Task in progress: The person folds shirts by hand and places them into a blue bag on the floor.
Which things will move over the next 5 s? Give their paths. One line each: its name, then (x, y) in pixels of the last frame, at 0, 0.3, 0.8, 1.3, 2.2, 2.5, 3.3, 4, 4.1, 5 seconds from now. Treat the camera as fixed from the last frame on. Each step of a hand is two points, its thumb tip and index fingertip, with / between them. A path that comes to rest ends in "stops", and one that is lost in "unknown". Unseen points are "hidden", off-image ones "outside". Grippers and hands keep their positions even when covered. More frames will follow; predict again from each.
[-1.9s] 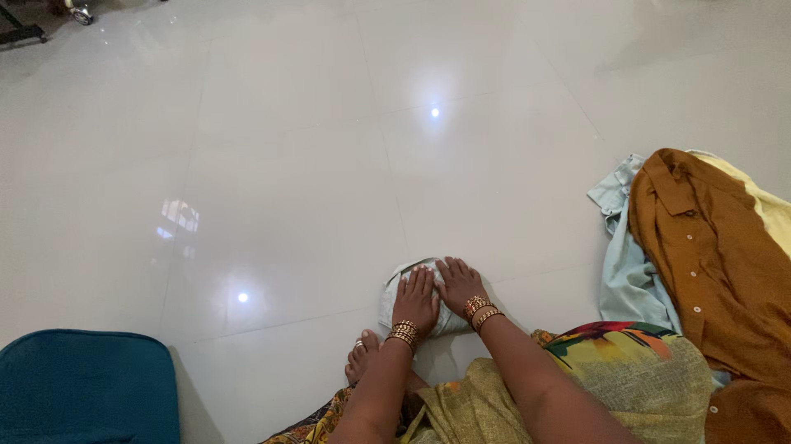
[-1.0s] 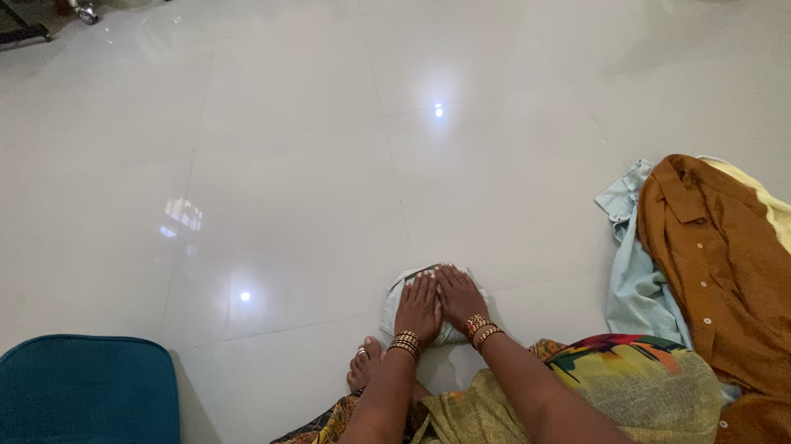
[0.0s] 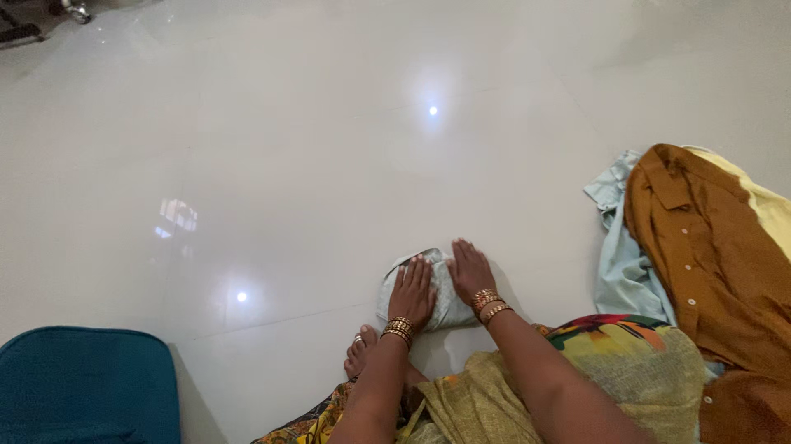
folded pale green shirt: (430, 291) (433, 294) (431, 302) (423, 310) (435, 315) (435, 311) (445, 180) (321, 306) (333, 296) (364, 266)
teal blue zip bag: (89, 388) (89, 388) (89, 388) (89, 388) outside outside (167, 414) (142, 435) (146, 422) (192, 371)
left hand: (435, 289)/(428, 261) (430, 284)/(420, 261) (424, 289)/(418, 262) (67, 342)/(2, 328) (181, 336)/(181, 330) (308, 322)/(306, 316) (296, 409)/(299, 386) (324, 389)/(323, 378) (331, 386)/(329, 369) (370, 393)/(357, 367)
right hand: (449, 262)/(456, 244) (424, 280)/(428, 259) (432, 281)/(433, 259) (435, 290)/(438, 268) (442, 318)/(448, 278) (441, 311)/(450, 273) (453, 198)/(481, 173) (345, 293)/(307, 274) (355, 283)/(329, 269) (357, 239)/(339, 221)

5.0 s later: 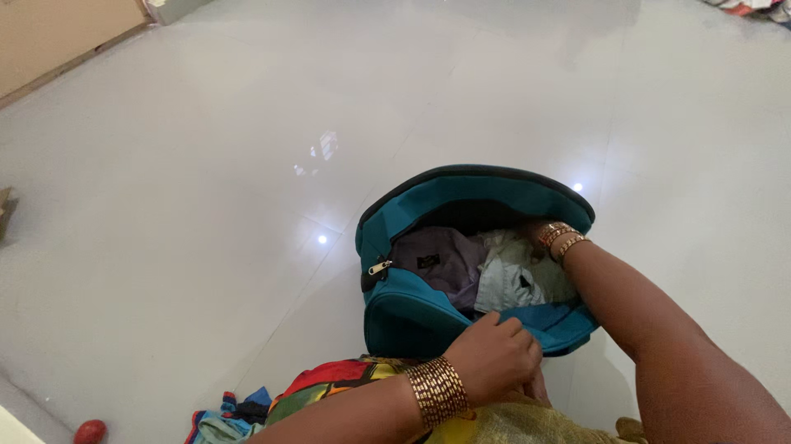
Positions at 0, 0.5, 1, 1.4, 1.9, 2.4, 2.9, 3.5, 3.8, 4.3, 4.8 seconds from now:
folded pale green shirt: (519, 274) (506, 269) (503, 263) (499, 259) (518, 274) (518, 274) (518, 274) (518, 274) hidden hidden hidden
teal blue zip bag: (470, 261) (459, 257) (466, 261) (472, 269) (489, 291) (483, 288) (502, 295) (503, 294) (493, 296) (362, 251) (313, 274)
left hand: (529, 384)/(524, 353) (523, 389)/(515, 356) (524, 377)/(516, 362) (497, 390)/(506, 362) (430, 352)/(443, 308) (399, 316)/(426, 271) (419, 338)/(475, 295) (475, 298)/(506, 274) (431, 252)/(446, 243) (254, 205)/(259, 202) (282, 226)/(278, 214)
right hand: (522, 247)/(511, 222) (506, 290)/(502, 254) (503, 291)/(521, 265) (500, 292)/(506, 234) (518, 284)/(513, 248) (597, 335)/(619, 296) (567, 333)/(591, 290) (565, 345)/(580, 303) (566, 343)/(580, 305) (566, 344)/(580, 310) (619, 339)/(639, 320)

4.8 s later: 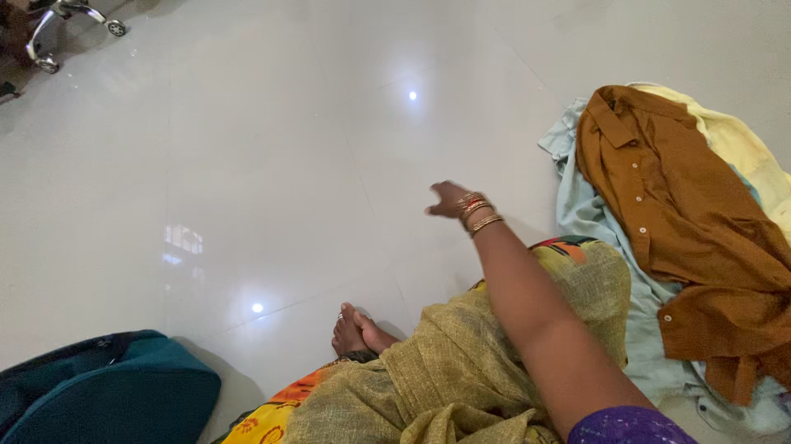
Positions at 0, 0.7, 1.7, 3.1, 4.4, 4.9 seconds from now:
light blue button shirt: (587, 216) (587, 216) (763, 207) (436, 235) (421, 234) (303, 273)
brown button shirt: (692, 222) (692, 222) (649, 152) (625, 165) stops
left hand: (101, 376)/(93, 369) (144, 387)/(130, 370) (156, 378)/(141, 360) (307, 270)/(296, 256) (276, 263)/(268, 256) (176, 288)/(171, 283)
right hand: (427, 212)/(434, 188) (527, 203)/(532, 212) (631, 83)/(647, 78) (417, 248)/(415, 245) (405, 251)/(400, 241) (432, 206)/(424, 212)

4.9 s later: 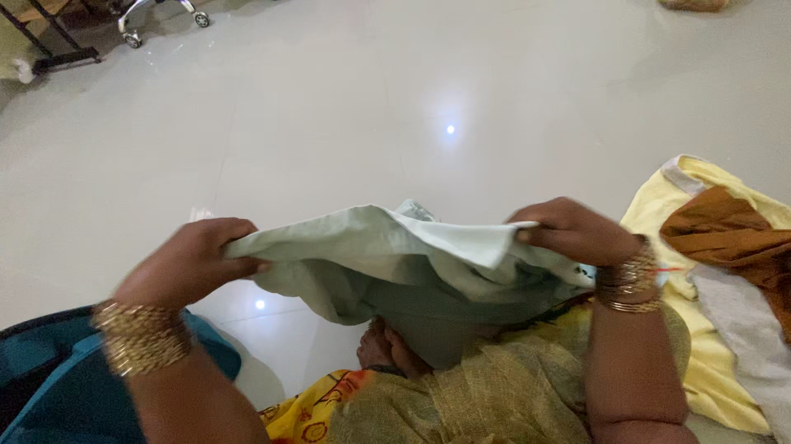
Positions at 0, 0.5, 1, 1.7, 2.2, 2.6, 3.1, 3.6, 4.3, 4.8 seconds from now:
light blue button shirt: (414, 271) (405, 251) (399, 114) (405, 226) (406, 234) (407, 238) (417, 232) (418, 241) (420, 229) (418, 214)
left hand: (265, 264)/(257, 257) (278, 169)/(283, 162) (257, 132)/(263, 119) (336, 326)/(322, 330) (320, 326)/(315, 327) (327, 296)/(316, 293) (330, 319)/(317, 320) (339, 335)/(329, 342) (366, 260)/(359, 257) (428, 241)/(427, 234)
right hand: (519, 233)/(504, 237) (469, 136)/(472, 140) (551, 95)/(551, 91) (498, 306)/(495, 305) (504, 299)/(507, 307) (506, 274)/(514, 274) (508, 257)/(515, 255) (514, 258)/(517, 262) (512, 235)/(513, 230) (457, 228)/(456, 228)

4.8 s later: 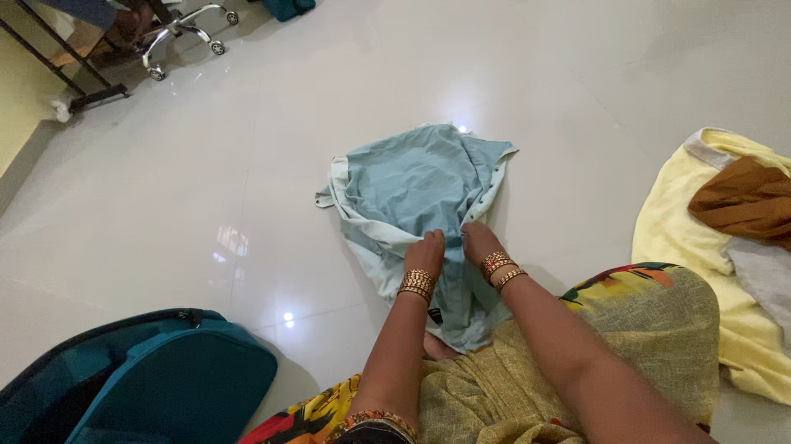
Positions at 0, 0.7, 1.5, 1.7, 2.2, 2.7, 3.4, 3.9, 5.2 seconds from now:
light blue button shirt: (424, 222) (417, 224) (419, 230) (416, 228) (409, 232) stops
left hand: (435, 249)/(434, 241) (435, 232)/(436, 228) (424, 218)/(420, 221) (420, 216)/(420, 222) (427, 220)/(428, 226) (428, 223)/(426, 225) (428, 223)/(426, 227) (429, 217)/(427, 224) (427, 239)/(422, 241)
right hand: (465, 234)/(464, 233) (459, 220)/(457, 214) (454, 223)/(451, 218) (441, 228)/(440, 222) (437, 226)/(436, 222) (436, 229)/(434, 226) (434, 229)/(435, 228) (438, 223)/(441, 221) (426, 244)/(425, 232)

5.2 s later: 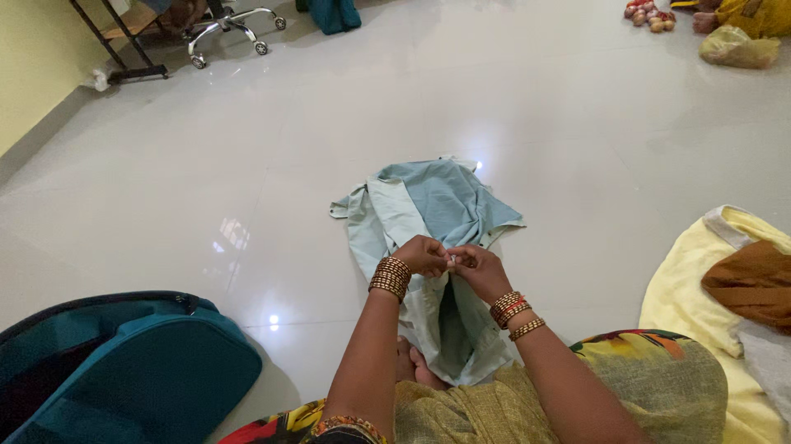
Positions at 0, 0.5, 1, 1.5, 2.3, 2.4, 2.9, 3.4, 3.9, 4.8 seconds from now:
left hand: (451, 262)/(445, 264) (461, 262)/(458, 252) (467, 254)/(467, 247) (457, 254)/(452, 252) (453, 255)/(451, 254) (450, 255)/(450, 251) (444, 282)/(448, 281) (418, 332)/(410, 334) (429, 315)/(426, 317) (432, 290)/(429, 289)
right hand: (450, 267)/(451, 255) (463, 256)/(468, 256) (471, 252)/(475, 254) (461, 257)/(467, 253) (460, 260)/(458, 253) (463, 261)/(458, 253) (467, 272)/(460, 258) (463, 311)/(457, 307) (460, 316)/(455, 314) (456, 298)/(451, 294)

